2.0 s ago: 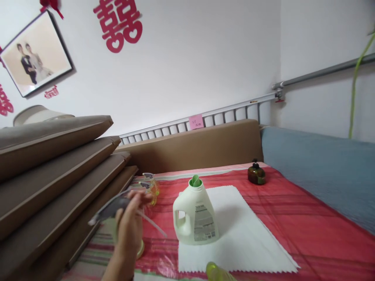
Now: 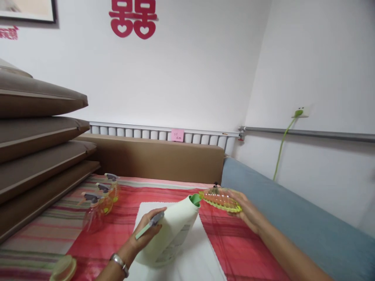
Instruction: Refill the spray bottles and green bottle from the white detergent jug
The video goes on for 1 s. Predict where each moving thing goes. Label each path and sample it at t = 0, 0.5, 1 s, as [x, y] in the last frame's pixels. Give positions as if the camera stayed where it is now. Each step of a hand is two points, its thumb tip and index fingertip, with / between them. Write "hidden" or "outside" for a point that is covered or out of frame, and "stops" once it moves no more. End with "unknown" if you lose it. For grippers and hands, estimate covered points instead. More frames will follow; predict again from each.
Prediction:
yellow ribbed spray bottle: [222, 201] [218, 194] [205, 184]
right hand: [228, 190]/[227, 190] [220, 184]/[224, 182] [204, 184]/[207, 170]

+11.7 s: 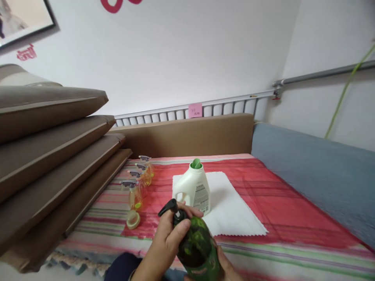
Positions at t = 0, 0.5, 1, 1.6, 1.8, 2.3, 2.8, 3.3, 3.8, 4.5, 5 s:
dark green bottle: [198, 248] [198, 250] [203, 245] [209, 248] [206, 257] [208, 258] [205, 249] [204, 251] [202, 254] hidden hidden
black pump head: [172, 209] [172, 210] [168, 207] [175, 207] [175, 208] [178, 209] [184, 206] [184, 203] [176, 197] [146, 174] [176, 192]
left hand: [189, 219]/[192, 220] [186, 220]/[190, 220] [183, 219]/[188, 216] [191, 220]/[193, 216] [192, 220]/[194, 218] [195, 220]/[196, 218] [194, 220]/[191, 202] [190, 216]/[191, 200] [178, 204]/[175, 195] [162, 173]/[158, 173] [178, 194]/[178, 184]
right hand: [216, 241]/[194, 238] [220, 240]/[191, 235] [233, 247]/[202, 224] [233, 260]/[207, 232] [224, 251]/[195, 244] [225, 244]/[197, 245] [226, 242]/[207, 237] [222, 241]/[205, 240] [215, 240]/[201, 245] unknown

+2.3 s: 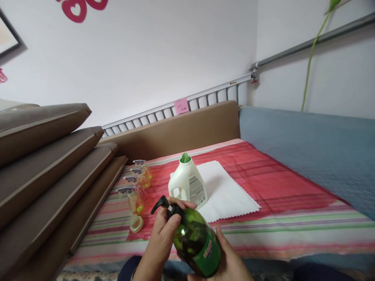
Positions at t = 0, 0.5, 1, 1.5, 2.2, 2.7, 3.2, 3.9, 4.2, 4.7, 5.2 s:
white detergent jug: [187, 183] [187, 183] [187, 183] [187, 183] [187, 183] [188, 187] [194, 187] [199, 182] stops
dark green bottle: [197, 242] [198, 235] [198, 237] [197, 240] hidden hidden [266, 190] [243, 153] [240, 150] [237, 146] [233, 143]
black pump head: [164, 205] [171, 200] [171, 198] [162, 193] [135, 178] [171, 189] [182, 190] [187, 179] stops
left hand: [179, 211]/[182, 209] [180, 211]/[178, 195] [177, 208]/[178, 194] [163, 199]/[161, 192] [150, 174]/[147, 175] [174, 191]/[173, 181] [179, 191]/[182, 178] [183, 181]/[188, 173] stops
right hand: [214, 227]/[189, 233] [215, 225]/[199, 224] [212, 225]/[198, 227] [208, 226]/[195, 233] unknown

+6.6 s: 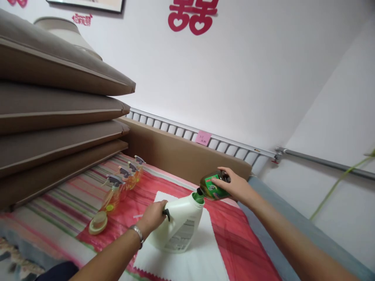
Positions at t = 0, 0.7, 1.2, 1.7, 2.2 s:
dark green bottle: [215, 186] [219, 186] [223, 231] outside [155, 256]
black pump head: [166, 213] [166, 213] [156, 208] [166, 253] [132, 231]
left hand: [163, 214]/[167, 209] [163, 215]/[167, 209] [161, 212]/[162, 201] [180, 266]/[179, 242] [149, 238]/[147, 224]
right hand: [213, 177]/[218, 169] [218, 181]/[222, 169] [235, 232]/[217, 227] [195, 275]/[177, 274] outside

